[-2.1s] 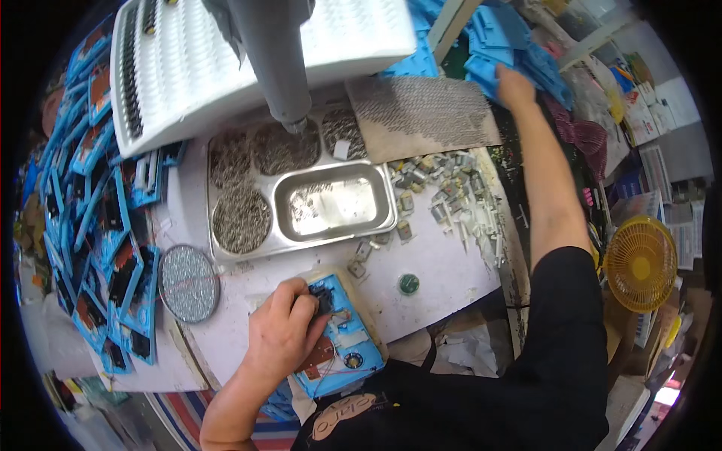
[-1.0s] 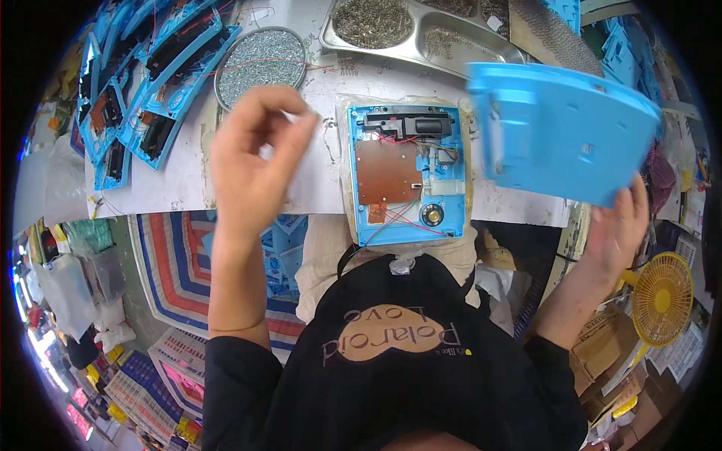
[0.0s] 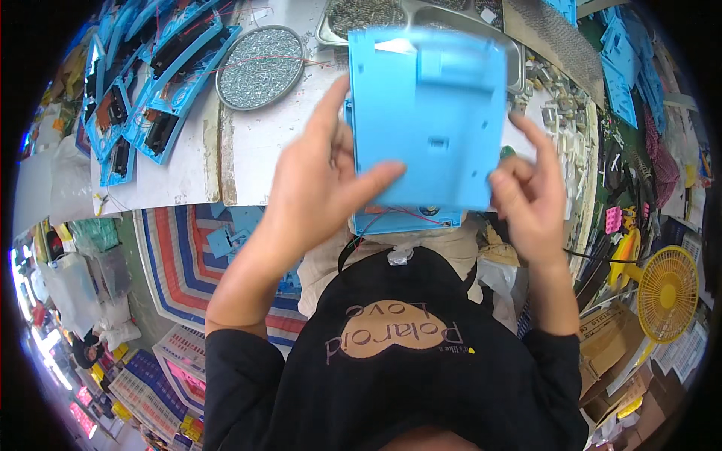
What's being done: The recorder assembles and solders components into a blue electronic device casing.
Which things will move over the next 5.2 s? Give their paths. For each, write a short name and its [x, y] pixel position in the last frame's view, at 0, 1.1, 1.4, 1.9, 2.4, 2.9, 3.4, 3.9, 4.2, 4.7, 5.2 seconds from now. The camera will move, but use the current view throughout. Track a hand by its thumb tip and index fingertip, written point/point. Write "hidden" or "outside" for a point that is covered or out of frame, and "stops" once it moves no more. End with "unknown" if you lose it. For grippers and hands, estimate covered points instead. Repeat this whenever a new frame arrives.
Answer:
blue plastic back cover: [426, 122] [407, 159] [411, 159] [410, 148] [408, 152] [406, 163] stops
left hand: [395, 171]/[354, 92] [364, 206]/[352, 161] [368, 207]/[351, 152] [371, 226]/[342, 177] [379, 243]/[361, 230] [269, 88]/[261, 87] [264, 75]/[259, 78] [351, 122]/[339, 121] [358, 126]/[346, 123] [334, 193]/[322, 188] [381, 247]/[370, 245]
right hand: [492, 176]/[504, 123] [454, 193]/[433, 152] [461, 195]/[441, 152] [376, 209]/[351, 181] [390, 223]/[365, 199] [334, 142]/[323, 122] [275, 50]/[283, 49] [429, 66]/[426, 67] [455, 95]/[453, 90] [456, 101]/[446, 89] [453, 87]/[444, 72]

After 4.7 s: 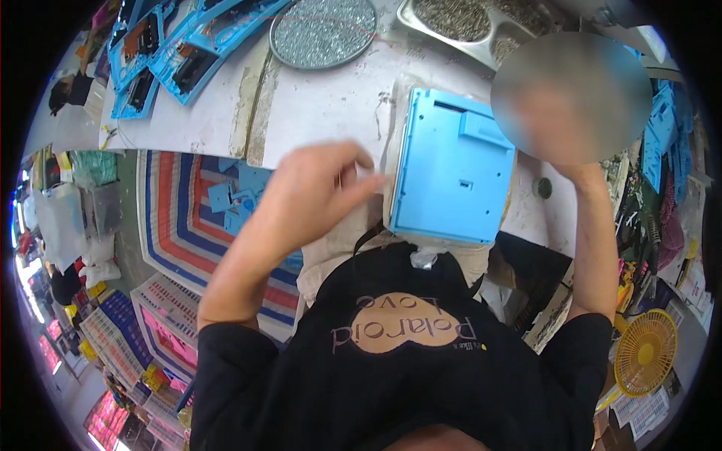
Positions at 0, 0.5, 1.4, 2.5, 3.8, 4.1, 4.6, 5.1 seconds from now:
left hand: [374, 181]/[361, 172] [399, 242]/[387, 238] [319, 40]/[313, 42] [410, 155]/[398, 157] [439, 171]/[451, 151] [331, 78]/[330, 71] [321, 34]/[313, 25] [327, 34]/[318, 33]
right hand: [514, 121]/[506, 106] [516, 108]/[510, 89] [349, 24]/[351, 25] [512, 191]/[516, 183] [584, 158]/[589, 139] [484, 218]/[494, 206] [667, 122]/[662, 98] unknown

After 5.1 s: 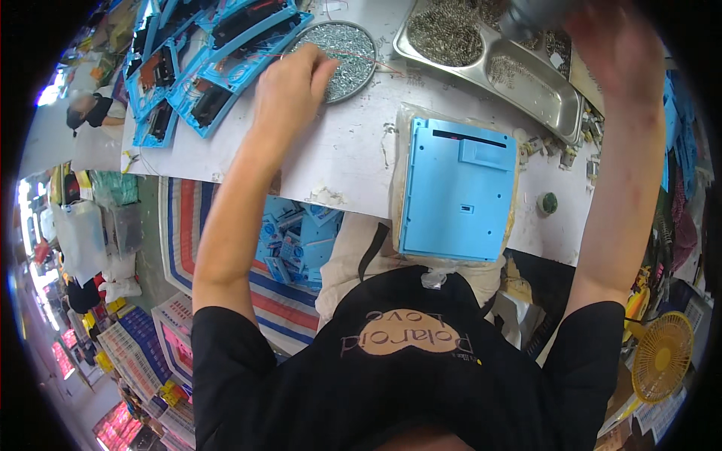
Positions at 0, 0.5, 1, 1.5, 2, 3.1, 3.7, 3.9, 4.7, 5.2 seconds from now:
gray electric screwdriver: hidden [640, 231] [632, 192] [635, 280] [581, 348] [654, 237] [663, 188] [647, 266] [605, 109] [603, 101]
left hand: [331, 70]/[323, 69] [452, 217]/[464, 201] [368, 112]/[363, 84] [336, 71]/[313, 78] [454, 228]/[446, 221] [458, 234]/[445, 229] [458, 232]/[456, 222] [449, 214]/[452, 203] [330, 79]/[323, 77] [338, 69]/[328, 74]

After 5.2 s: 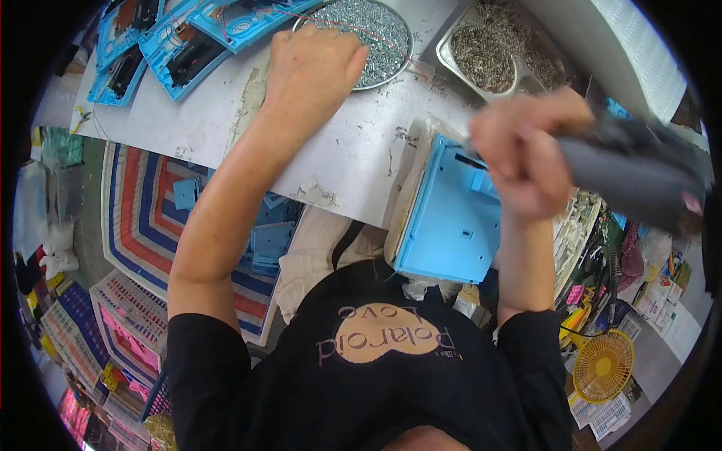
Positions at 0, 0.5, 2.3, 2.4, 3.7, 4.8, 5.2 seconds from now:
gray electric screwdriver: [609, 169] [613, 241] [485, 437] [480, 438] [609, 335] [676, 208] [683, 237]
left hand: [363, 52]/[348, 53] [417, 184]/[418, 177] [399, 260]/[433, 234] [398, 259]/[433, 233] [469, 237]/[488, 213] outside unknown
right hand: [527, 136]/[522, 130] [563, 230]/[552, 173] [451, 375]/[465, 334] [441, 372]/[455, 334] [561, 306]/[559, 275] [649, 193]/[655, 156] [649, 225]/[663, 186]

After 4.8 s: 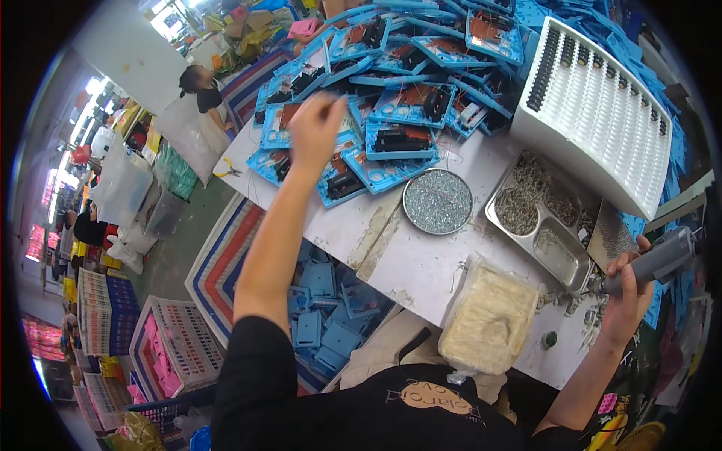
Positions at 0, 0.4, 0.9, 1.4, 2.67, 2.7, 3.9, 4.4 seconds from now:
gray electric screwdriver: [654, 262] [666, 279] [652, 191] stops
blue casing with circuit board: hidden [394, 24] [446, 32] [488, 359] [486, 318] [486, 319] [490, 317] [491, 314]
left hand: [342, 104]/[337, 108] [377, 35]/[373, 28] [391, 57]/[383, 22] [481, 292]/[500, 272] [457, 362]/[465, 353] [460, 363]/[469, 353] [456, 384]/[476, 378] [413, 383]/[416, 377]
right hand: [628, 266]/[637, 236] [634, 290]/[650, 255] [548, 303]/[530, 296] [537, 364]/[523, 301] [510, 357]/[521, 360] [509, 363]/[520, 367] [483, 362]/[488, 346] [448, 360]/[457, 344]

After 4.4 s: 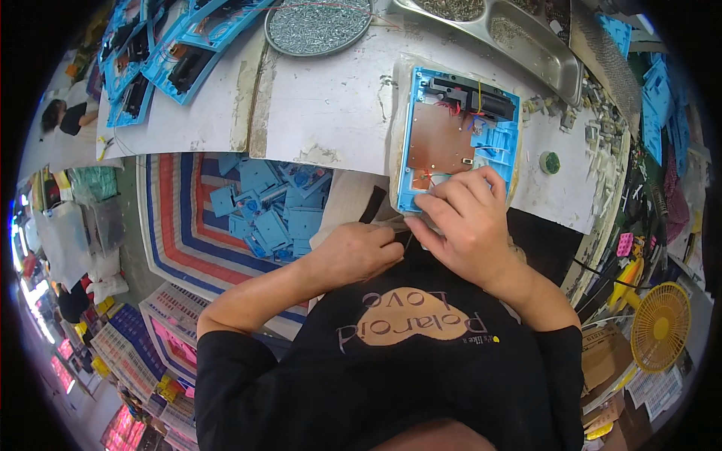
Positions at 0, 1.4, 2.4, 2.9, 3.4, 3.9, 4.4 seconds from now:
left hand: [389, 259]/[390, 251] [400, 220]/[403, 208] [395, 220]/[402, 207] [394, 217]/[399, 204] [382, 219]/[395, 205] [411, 154]/[415, 131] [527, 42]/[522, 32]

